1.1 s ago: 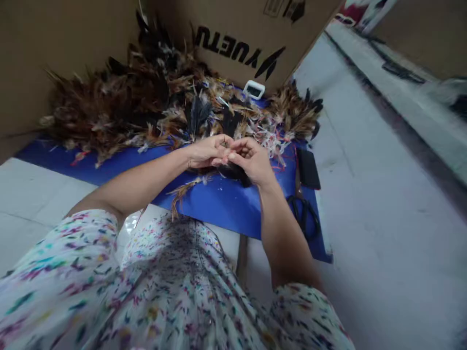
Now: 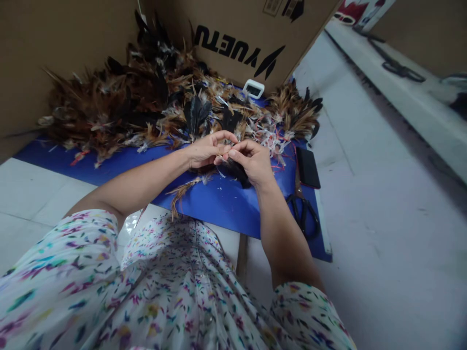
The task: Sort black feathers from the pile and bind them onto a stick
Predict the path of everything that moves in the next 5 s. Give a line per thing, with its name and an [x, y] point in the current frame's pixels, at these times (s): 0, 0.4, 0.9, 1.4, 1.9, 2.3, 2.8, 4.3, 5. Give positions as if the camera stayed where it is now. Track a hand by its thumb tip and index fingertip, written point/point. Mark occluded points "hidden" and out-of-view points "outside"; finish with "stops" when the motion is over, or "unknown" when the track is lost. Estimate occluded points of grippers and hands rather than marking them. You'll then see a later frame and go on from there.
bunch of black feathers: [233, 170] [234, 170] [234, 170] [234, 169] [233, 166] [231, 165] [231, 164] [238, 160] [237, 160]
left hand: [234, 149]/[234, 142] [235, 149]/[232, 146] [240, 147]/[228, 152] [240, 148]/[228, 152] [238, 147]/[227, 150] [237, 145]/[228, 146] stops

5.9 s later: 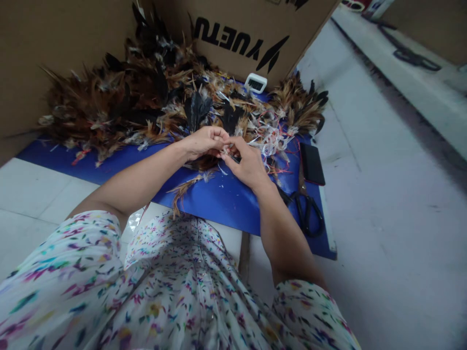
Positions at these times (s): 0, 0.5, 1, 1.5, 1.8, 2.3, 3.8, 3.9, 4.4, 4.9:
bunch of black feathers: [236, 157] [237, 157] [238, 158] [241, 171] [241, 170] [242, 171] [239, 172] stops
right hand: [225, 156]/[222, 146] [225, 158]/[226, 142] [227, 157]/[227, 143] [230, 148]/[234, 141] [235, 145]/[235, 145] [229, 146]/[231, 147] [232, 146]/[237, 150] [232, 145]/[237, 150] [232, 149]/[235, 152] [232, 152]/[237, 155]

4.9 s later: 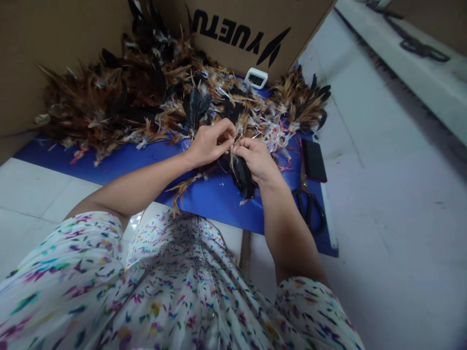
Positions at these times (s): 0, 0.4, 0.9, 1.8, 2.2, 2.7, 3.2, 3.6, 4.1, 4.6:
bunch of black feathers: [242, 173] [243, 174] [229, 179] [228, 180] [227, 180] [225, 177] [232, 177] [235, 178] [240, 181] [251, 184]
left hand: [234, 142]/[234, 137] [238, 141]/[231, 135] [237, 136]/[225, 132] [227, 132]/[222, 125] [224, 134]/[220, 127] [222, 131]/[218, 127] [223, 131]/[222, 123] [224, 136]/[231, 129] [231, 138]/[228, 140] [226, 142]/[229, 143]
right hand: [232, 150]/[237, 152] [233, 151]/[236, 152] [233, 155]/[233, 158] [229, 155]/[230, 157] [229, 156]/[229, 159] [226, 150]/[228, 153] [224, 153]/[225, 151] [226, 150]/[230, 150] [225, 150]/[231, 152] [226, 145]/[227, 153]

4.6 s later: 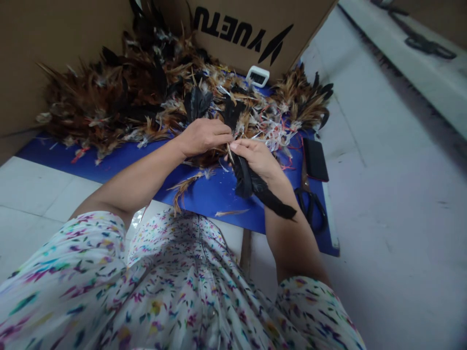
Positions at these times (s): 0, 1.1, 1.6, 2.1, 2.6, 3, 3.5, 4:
bunch of black feathers: [252, 183] [273, 114] [272, 114] [270, 115] [273, 115] stops
left hand: [227, 141]/[230, 142] [234, 154]/[228, 156] [238, 157]/[234, 154] [236, 161]/[234, 159] [236, 156]/[233, 156] [239, 153]/[236, 155] [239, 156]/[237, 152] [241, 152]/[237, 154]
right hand: [227, 143]/[229, 152] [242, 128]/[243, 141] [245, 127]/[245, 137] [247, 125]/[244, 136] [241, 128]/[244, 140] [239, 129]/[244, 141] [243, 130]/[249, 138] [239, 133]/[246, 140]

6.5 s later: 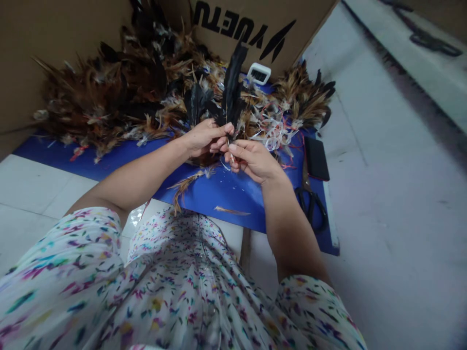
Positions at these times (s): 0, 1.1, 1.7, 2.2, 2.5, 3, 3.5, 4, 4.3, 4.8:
bunch of black feathers: [232, 95] [211, 80] [218, 83] [238, 89] [241, 88] [245, 89] [236, 85] [227, 82] [233, 89] [231, 90]
thin red string: [233, 158] [233, 149] [238, 141] [237, 139] [237, 138] [236, 138] [239, 133] [243, 131] [234, 137] hidden
left hand: [241, 121]/[231, 134] [226, 103]/[223, 118] [231, 108]/[226, 123] [238, 124]/[235, 135] [242, 126]/[236, 137] [238, 136]/[231, 136] [237, 127]/[228, 126] [236, 120]/[227, 123] [239, 127]/[230, 129] [241, 126]/[237, 130]
right hand: [226, 147]/[225, 151] [228, 145]/[232, 146] [237, 138]/[239, 134] [235, 137]/[240, 136] [233, 138]/[241, 136] [232, 139]/[240, 136] [240, 133]/[247, 133] [254, 127]/[254, 125] [233, 136]/[234, 136] [232, 147]/[233, 150]

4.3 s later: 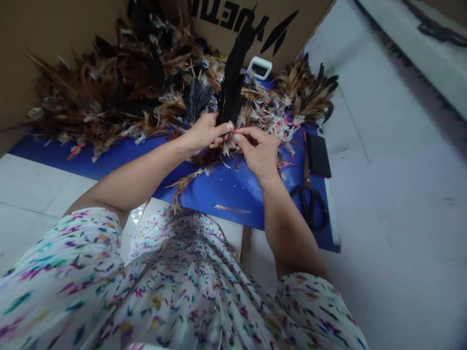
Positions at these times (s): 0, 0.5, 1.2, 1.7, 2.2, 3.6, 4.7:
bunch of black feathers: [233, 84] [230, 85] [239, 85] [239, 85] [232, 80] [259, 88] [261, 87]
left hand: [239, 123]/[230, 125] [241, 123]/[237, 126] [243, 127]/[237, 133] [246, 128]/[232, 138] unknown
right hand: [233, 133]/[234, 133] [232, 144]/[233, 147] [225, 148]/[234, 152] [224, 147]/[237, 149] [230, 141]/[239, 149] [231, 132]/[245, 145] [231, 132]/[245, 146]

